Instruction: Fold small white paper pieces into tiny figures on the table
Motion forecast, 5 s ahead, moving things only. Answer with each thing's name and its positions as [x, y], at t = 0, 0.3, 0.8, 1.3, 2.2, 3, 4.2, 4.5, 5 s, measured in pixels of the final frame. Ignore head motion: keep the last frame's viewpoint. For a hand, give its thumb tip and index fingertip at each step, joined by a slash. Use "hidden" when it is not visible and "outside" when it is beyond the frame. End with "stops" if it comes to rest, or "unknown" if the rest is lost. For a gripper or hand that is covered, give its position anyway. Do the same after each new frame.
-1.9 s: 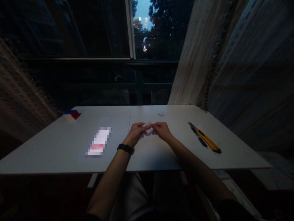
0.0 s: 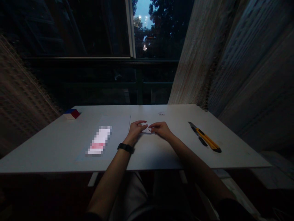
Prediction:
left hand: [149, 126]/[147, 122] [148, 125]/[146, 123] [150, 127]/[148, 124] [151, 128]/[149, 126] [151, 127]/[149, 125] [152, 128]/[150, 125] [152, 131]/[150, 126] [152, 130]/[150, 126] [151, 127]/[149, 121]

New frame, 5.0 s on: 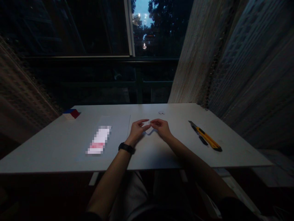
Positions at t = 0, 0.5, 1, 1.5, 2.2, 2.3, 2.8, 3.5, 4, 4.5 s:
small folded white paper: [148, 128] [148, 129] [150, 130] [151, 129] [150, 129] [150, 129] [149, 130] [151, 133] stops
left hand: [151, 126]/[149, 120] [150, 124]/[148, 121] [151, 125]/[151, 123] [152, 127]/[151, 122] [152, 128]/[150, 123] [153, 129]/[150, 123] [152, 129]/[149, 123] [150, 125]/[150, 126] [150, 126]/[150, 129] [150, 126]/[151, 130]
right hand: [151, 124]/[151, 123] [150, 125]/[150, 124] [151, 123]/[152, 125] [151, 123]/[153, 125] [151, 123]/[153, 125] [151, 124]/[153, 126] [149, 126]/[152, 124] [150, 128]/[155, 125] [149, 129]/[153, 126] [149, 132]/[154, 126]

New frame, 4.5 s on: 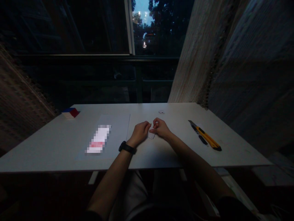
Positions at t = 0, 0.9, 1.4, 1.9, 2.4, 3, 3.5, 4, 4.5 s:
small folded white paper: [152, 133] [152, 134] [151, 135] [152, 134] [152, 135] [154, 135] [153, 134] [152, 133] [148, 128]
left hand: [150, 126]/[150, 129] [152, 127]/[149, 131] [152, 127]/[149, 131] [151, 125]/[148, 131] [152, 128]/[150, 133] [153, 128]/[151, 133] [152, 127]/[151, 132] [151, 126]/[149, 131] [145, 123]/[145, 127]
right hand: [149, 131]/[154, 125] [150, 132]/[152, 125] [150, 132]/[151, 126] [150, 131]/[152, 126] [151, 133]/[152, 127] [153, 132]/[153, 126] [151, 134]/[151, 126] [151, 129]/[150, 125] [148, 131]/[147, 124]

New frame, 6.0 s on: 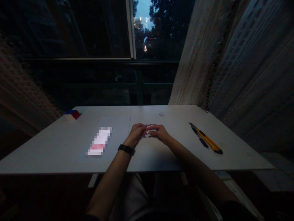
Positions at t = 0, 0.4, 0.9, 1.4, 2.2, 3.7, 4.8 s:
right hand: [148, 133]/[147, 129] [149, 133]/[148, 129] [149, 133]/[148, 130] [149, 133]/[147, 131] [149, 128]/[150, 128] [150, 128]/[153, 127] [150, 127]/[151, 124]

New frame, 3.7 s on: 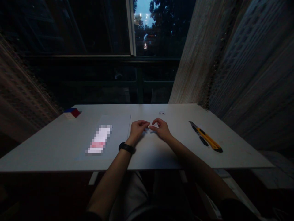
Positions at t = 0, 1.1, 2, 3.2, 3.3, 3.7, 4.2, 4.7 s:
left hand: [151, 124]/[149, 124] [150, 125]/[149, 122] [150, 123]/[148, 129] [153, 128]/[150, 133] [153, 129]/[151, 133] [154, 129]/[151, 133] [153, 129]/[154, 130] [152, 128]/[152, 131]
right hand: [150, 127]/[153, 125] [150, 126]/[151, 123] [150, 130]/[152, 119] [150, 134]/[149, 124] stops

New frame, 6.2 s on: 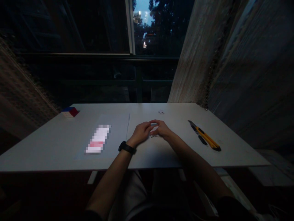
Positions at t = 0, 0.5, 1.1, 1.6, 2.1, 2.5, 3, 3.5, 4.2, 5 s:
right hand: [151, 134]/[149, 124] [153, 127]/[150, 122] [153, 132]/[150, 122] [152, 132]/[151, 123] [152, 133]/[151, 123] [152, 133]/[151, 123] [152, 133]/[152, 124] [152, 134]/[151, 124] stops

